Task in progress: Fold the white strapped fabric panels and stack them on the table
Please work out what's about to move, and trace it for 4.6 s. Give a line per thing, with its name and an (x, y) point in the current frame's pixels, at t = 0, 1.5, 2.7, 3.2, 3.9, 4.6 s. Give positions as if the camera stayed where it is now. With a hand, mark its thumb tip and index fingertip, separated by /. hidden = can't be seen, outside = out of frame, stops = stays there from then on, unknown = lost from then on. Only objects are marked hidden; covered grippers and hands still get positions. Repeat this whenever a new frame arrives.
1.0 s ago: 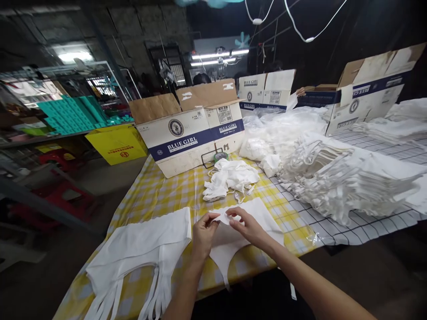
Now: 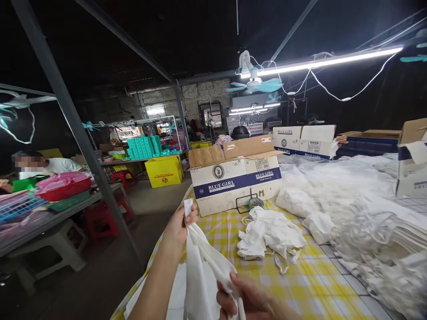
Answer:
white strapped fabric panel: (204, 276) (188, 223) hidden hidden (197, 190) hidden
white strapped fabric panel: (252, 240) (252, 240) hidden hidden (256, 234) (265, 229)
left hand: (193, 204)/(190, 203) (178, 203)/(177, 203) unknown

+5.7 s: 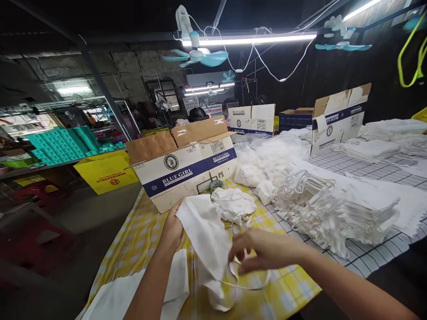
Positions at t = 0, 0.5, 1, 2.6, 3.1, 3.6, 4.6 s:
white strapped fabric panel: (207, 242) (208, 247) (226, 254) (228, 255) (212, 255) (256, 289) (240, 263)
left hand: (194, 206)/(196, 198) (203, 213)/(204, 204) (217, 226)/(218, 209) unknown
right hand: (241, 269)/(231, 262) (215, 245)/(220, 240) (226, 218)/(223, 222) (283, 196)/(285, 201) (339, 182)/(334, 189) (303, 217)/(308, 221) (270, 262)/(261, 246)

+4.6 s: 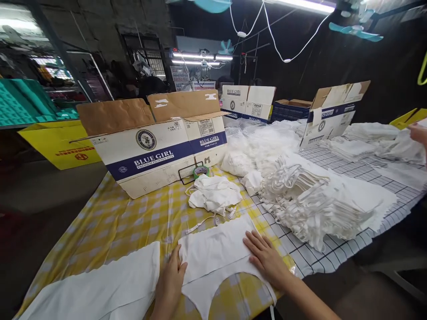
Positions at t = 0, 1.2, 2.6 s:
left hand: (184, 263)/(181, 247) (186, 250)/(181, 254) (182, 248)/(183, 251)
right hand: (252, 259)/(244, 242) (207, 211)/(208, 214) (243, 232)/(238, 219)

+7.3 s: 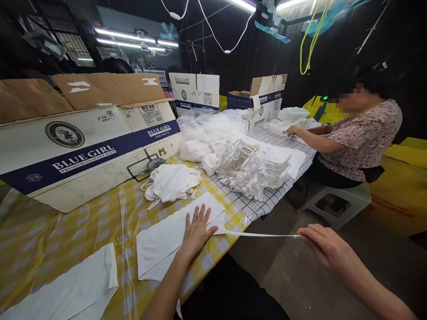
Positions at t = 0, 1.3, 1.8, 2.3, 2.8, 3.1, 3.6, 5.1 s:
left hand: (215, 227)/(210, 209) (215, 227)/(216, 224) (208, 229)/(208, 227) (201, 226)/(205, 225) (202, 224)/(204, 228) (202, 226)/(203, 229) (202, 225)/(203, 227) (163, 236)/(166, 224)
right hand: (305, 239)/(298, 238) (238, 222)/(230, 223) (219, 218)/(217, 219) (208, 222)/(208, 223) (200, 223)/(199, 224) (198, 224)/(197, 227) (209, 220)/(204, 224) (229, 211)/(226, 210)

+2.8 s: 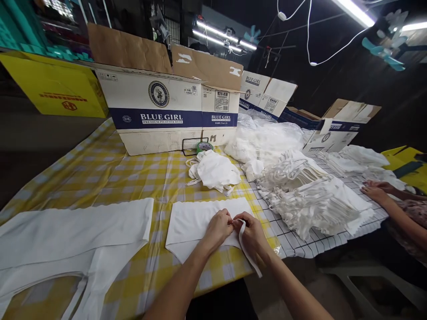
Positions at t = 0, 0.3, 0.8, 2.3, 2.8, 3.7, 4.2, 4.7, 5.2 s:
white strapped fabric panel: (206, 228) (204, 229) (206, 229) (217, 226) (211, 228) (213, 223) (213, 230) (214, 227) (208, 233)
left hand: (234, 224)/(235, 229) (233, 225)/(232, 229) (234, 225)/(234, 227) (198, 215)/(203, 204) (177, 216)/(171, 223) (193, 248)/(200, 226) (200, 260)/(204, 234) stops
right hand: (237, 222)/(234, 223) (235, 222)/(232, 224) (244, 224)/(237, 225) (271, 228)/(265, 224) (249, 200)/(248, 203) outside outside unknown

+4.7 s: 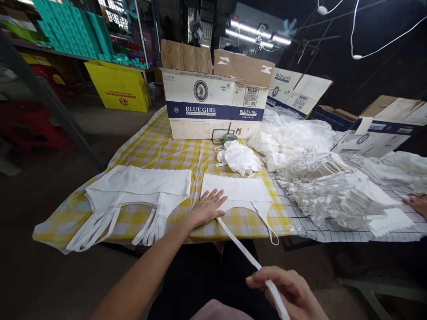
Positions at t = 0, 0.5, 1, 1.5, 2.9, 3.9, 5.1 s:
white strapped fabric panel: (236, 196) (234, 192) (234, 189) (234, 192) (235, 196) (234, 193) (246, 164)
left hand: (224, 212)/(228, 197) (224, 210)/(230, 194) (241, 198)/(246, 199) (227, 207)/(228, 207) (224, 192)/(223, 196) (209, 181)/(211, 177) (210, 158)/(212, 155)

